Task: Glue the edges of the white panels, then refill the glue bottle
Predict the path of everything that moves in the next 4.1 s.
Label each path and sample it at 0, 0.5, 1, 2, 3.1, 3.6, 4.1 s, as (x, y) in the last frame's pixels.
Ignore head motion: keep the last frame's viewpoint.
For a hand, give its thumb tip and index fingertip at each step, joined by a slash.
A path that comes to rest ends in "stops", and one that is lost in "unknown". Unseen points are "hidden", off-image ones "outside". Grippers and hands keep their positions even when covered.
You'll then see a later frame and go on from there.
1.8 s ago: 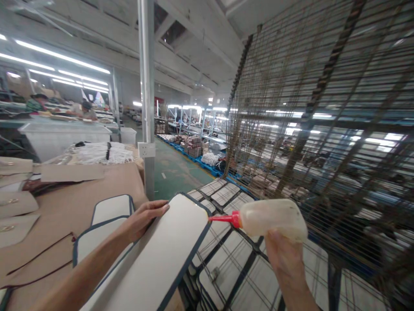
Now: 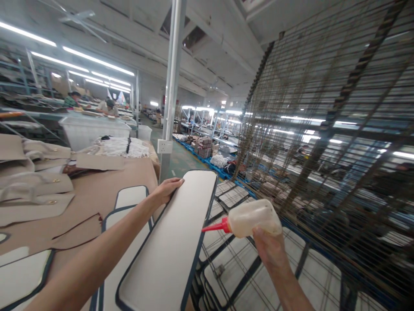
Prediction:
translucent glue bottle with red nozzle: (251, 219) (251, 222) (246, 238) (241, 249) hidden (257, 227) (220, 220)
white panel with navy trim: (171, 238) (173, 237) (173, 234) (170, 230) hidden hidden hidden
left hand: (189, 181)/(186, 183) (189, 180)/(185, 182) (186, 178)/(183, 180) (178, 177)/(175, 179) unknown
right hand: (254, 223)/(257, 202) (255, 227)/(257, 204) (253, 248)/(251, 215) (248, 260)/(244, 227) unknown

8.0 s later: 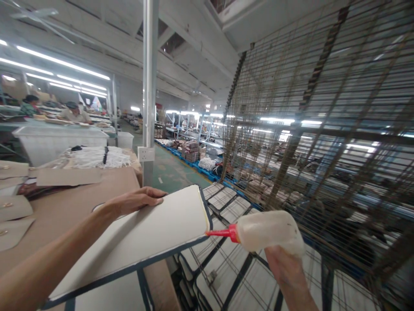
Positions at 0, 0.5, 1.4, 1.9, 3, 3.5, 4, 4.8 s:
translucent glue bottle with red nozzle: (267, 232) (264, 224) (245, 222) (237, 227) (222, 248) (215, 259) (230, 202) (217, 212)
white panel with navy trim: (141, 239) (155, 238) (164, 239) (166, 237) (165, 223) (160, 219) (165, 235) (172, 237)
left hand: (165, 203)/(175, 203) (171, 203)/(178, 201) (175, 200)/(178, 201) (174, 197)/(175, 199) (173, 189)/(170, 191) (168, 187)/(163, 188) (173, 198)/(173, 201) (178, 206)/(182, 202)
right hand: (267, 240)/(273, 214) (260, 227)/(273, 213) (242, 226)/(254, 211) (235, 232)/(244, 213) (221, 257)/(230, 228) (220, 265)/(222, 235) (228, 204)/(240, 194) (212, 218)/(225, 207)

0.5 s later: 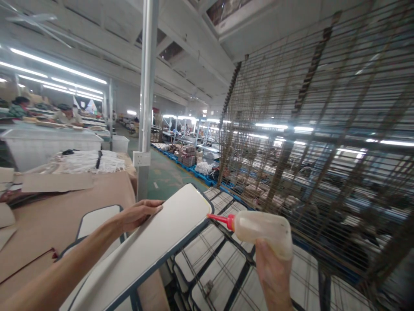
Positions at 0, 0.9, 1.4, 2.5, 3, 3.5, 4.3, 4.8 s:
translucent glue bottle with red nozzle: (260, 230) (241, 229) (233, 233) (218, 256) (212, 269) (227, 208) (213, 218) (195, 244)
white panel with navy trim: (149, 248) (158, 248) (160, 246) (160, 231) (154, 227) (160, 244) (166, 246) (161, 239)
left hand: (166, 210)/(173, 208) (170, 207)/(173, 207) (169, 203)/(170, 205) (169, 195)/(166, 197) (164, 193)/(158, 194) (168, 205)/(168, 207) (174, 213)/(178, 209) (166, 212)/(170, 209)
right hand: (257, 233)/(268, 218) (239, 233)/(250, 216) (231, 240)/(241, 220) (217, 266)/(227, 235) (216, 275)/(219, 243) (224, 210)/(237, 199) (208, 224)/(221, 213) (197, 243)/(211, 224)

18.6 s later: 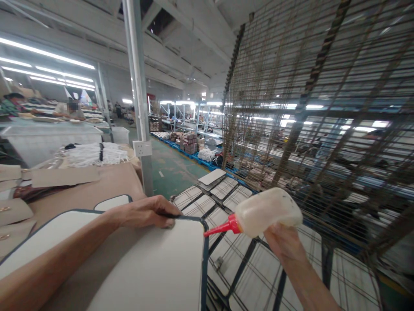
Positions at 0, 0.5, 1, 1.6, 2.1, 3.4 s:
translucent glue bottle with red nozzle: (266, 213) (263, 220) (261, 217) (264, 229) (267, 221) (259, 186)
white panel with navy trim: (120, 272) (117, 263) (116, 265) (122, 258) (136, 250) (152, 253)
left hand: (177, 224)/(170, 228) (175, 217)/(180, 224) (176, 216)/(181, 223) (173, 210)/(176, 217) (171, 200)/(179, 201) (165, 207)/(172, 206)
right hand: (272, 219)/(263, 190) (270, 229)/(262, 198) (266, 224)/(259, 196) (268, 238)/(262, 203) (273, 226)/(268, 198) (262, 188)/(261, 166)

